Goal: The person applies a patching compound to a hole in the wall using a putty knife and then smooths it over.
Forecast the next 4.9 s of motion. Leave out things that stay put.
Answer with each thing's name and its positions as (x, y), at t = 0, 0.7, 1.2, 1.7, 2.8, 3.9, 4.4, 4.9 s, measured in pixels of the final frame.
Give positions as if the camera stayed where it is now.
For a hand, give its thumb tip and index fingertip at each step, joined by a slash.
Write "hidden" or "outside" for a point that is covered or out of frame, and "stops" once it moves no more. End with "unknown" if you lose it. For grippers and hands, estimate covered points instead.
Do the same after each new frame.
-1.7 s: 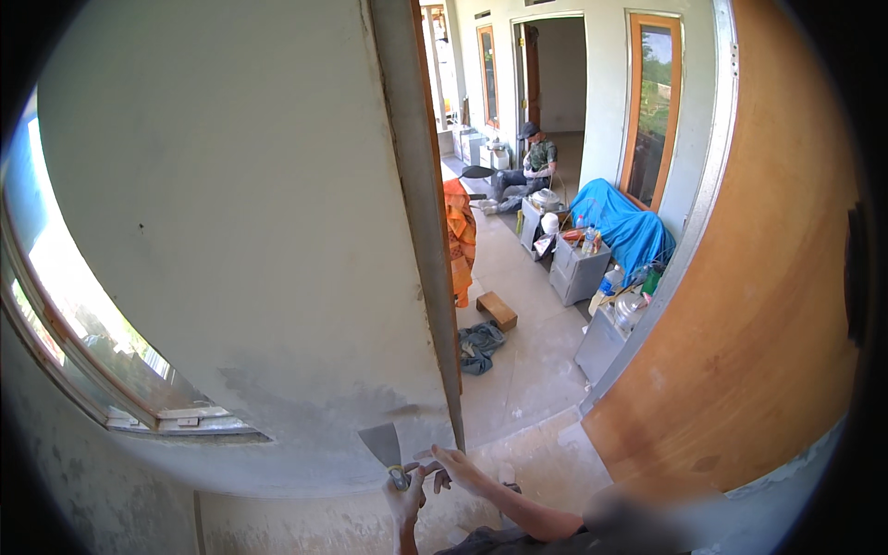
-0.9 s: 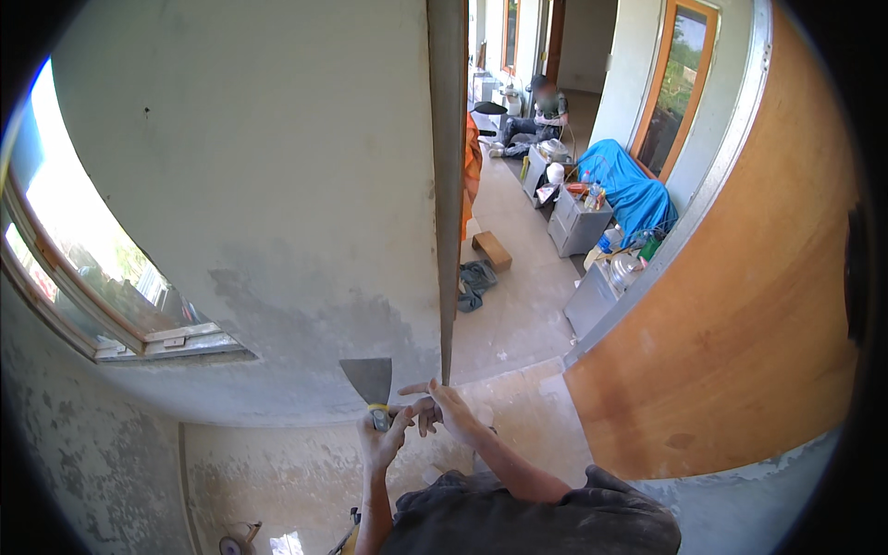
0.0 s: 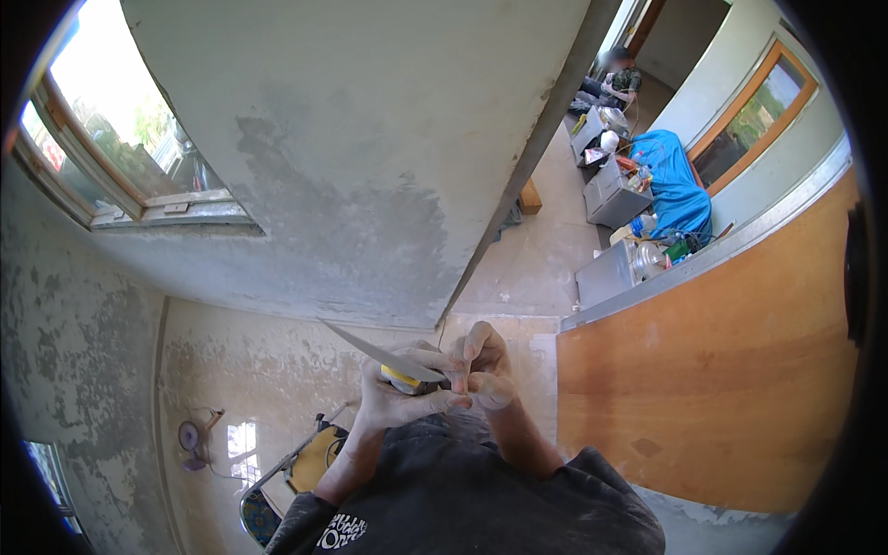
putty knife with yellow and black handle: (395, 365) (402, 379) (395, 364) (420, 293) (415, 291) (412, 248) stops
left hand: (463, 399)/(453, 365) (447, 391)/(443, 360) (447, 376)/(439, 350) (404, 310)/(419, 302) (392, 282)/(394, 267) (411, 257)/(404, 268) (413, 257)/(402, 268) (416, 255)/(409, 267)
right hand: (474, 380)/(468, 353) (463, 375)/(460, 348) (456, 359)/(451, 336) (445, 314)/(432, 306) (404, 305)/(425, 287) (372, 270)/(384, 262) stops

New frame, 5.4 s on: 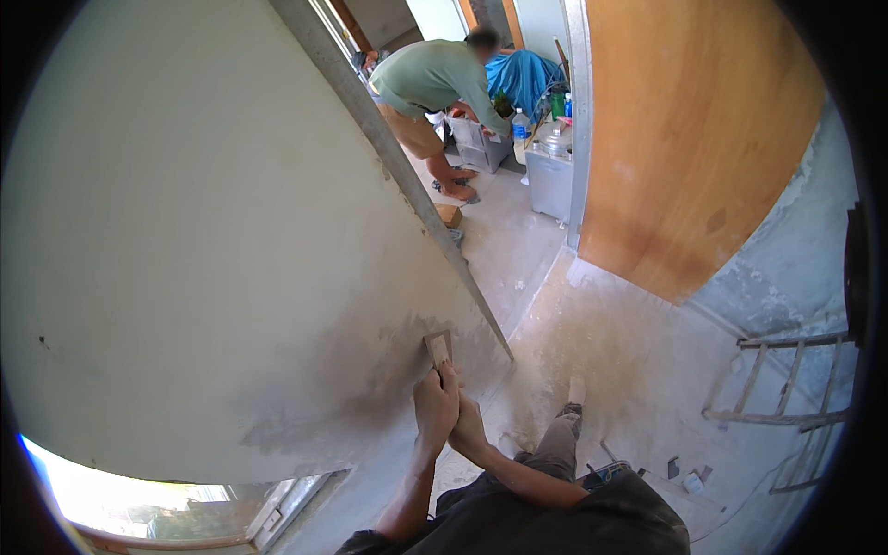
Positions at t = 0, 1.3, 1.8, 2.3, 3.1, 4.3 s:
putty knife with yellow and black handle: (441, 355) (445, 337) (439, 346) (440, 346) (443, 335) (437, 361)
left hand: (449, 358)/(454, 371) (452, 347)/(459, 360) (450, 352)/(457, 364) (447, 351)/(455, 362) (448, 346)/(456, 362) (488, 399)/(473, 377)
right hand: (438, 399)/(441, 383) (438, 390)/(443, 377) (438, 393)/(442, 377) (436, 396)/(439, 378) (441, 391)/(442, 372) (447, 388)/(436, 361)

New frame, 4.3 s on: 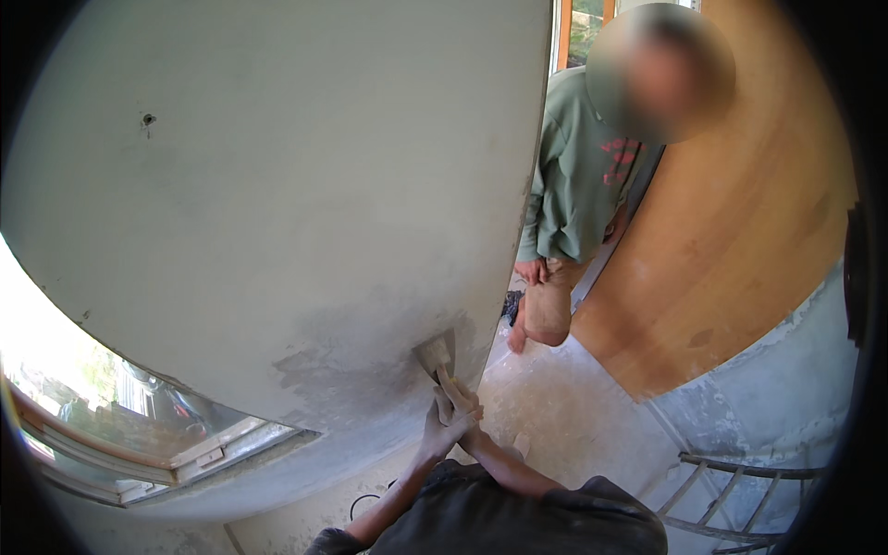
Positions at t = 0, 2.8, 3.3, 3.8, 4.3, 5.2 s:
putty knife with yellow and black handle: (440, 366) (402, 345) (416, 341) (425, 353) (422, 357) (426, 363)
left hand: (474, 414)/(462, 393) (447, 417)/(432, 374) (452, 416)/(441, 376) (460, 421)/(451, 388) (460, 423)/(449, 390) (463, 422)/(453, 395)
right hand: (439, 393)/(441, 366) (400, 405)/(411, 363) (415, 391)/(422, 347) (421, 401)/(428, 360) (422, 405)/(428, 365) (430, 408)/(435, 369)

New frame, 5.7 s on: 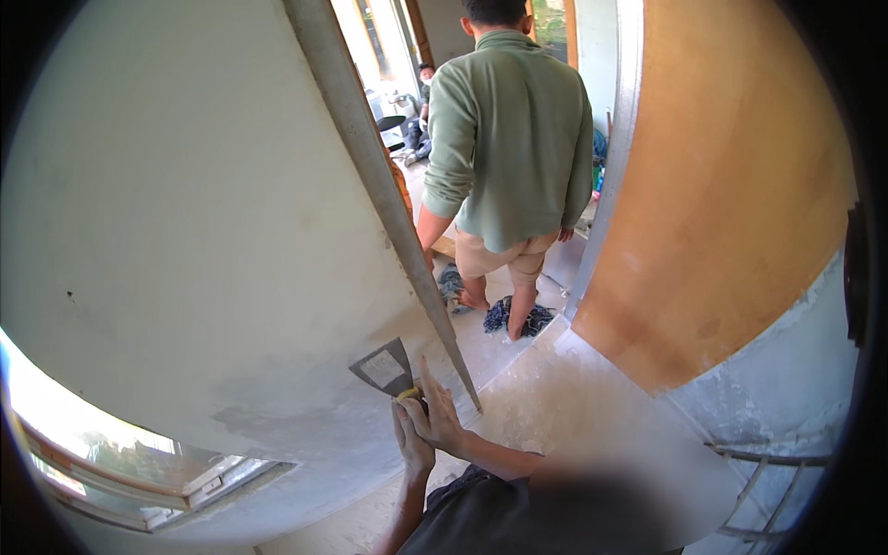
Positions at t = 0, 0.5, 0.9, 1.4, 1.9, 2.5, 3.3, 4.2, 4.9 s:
putty knife with yellow and black handle: (395, 380) (411, 394) (409, 401) (398, 398) (402, 401) stops
left hand: (400, 411)/(415, 393) (436, 420)/(442, 408) (432, 417)/(441, 419) (419, 415)/(419, 415) (424, 417)/(416, 414) (426, 407)/(417, 406) (420, 408)/(412, 406) (426, 409)/(418, 408) (428, 409)/(417, 408)
right hand: (408, 399)/(417, 359) (430, 408)/(419, 388) (435, 404)/(428, 409) (412, 398)/(413, 422) (412, 399)/(405, 421) stops

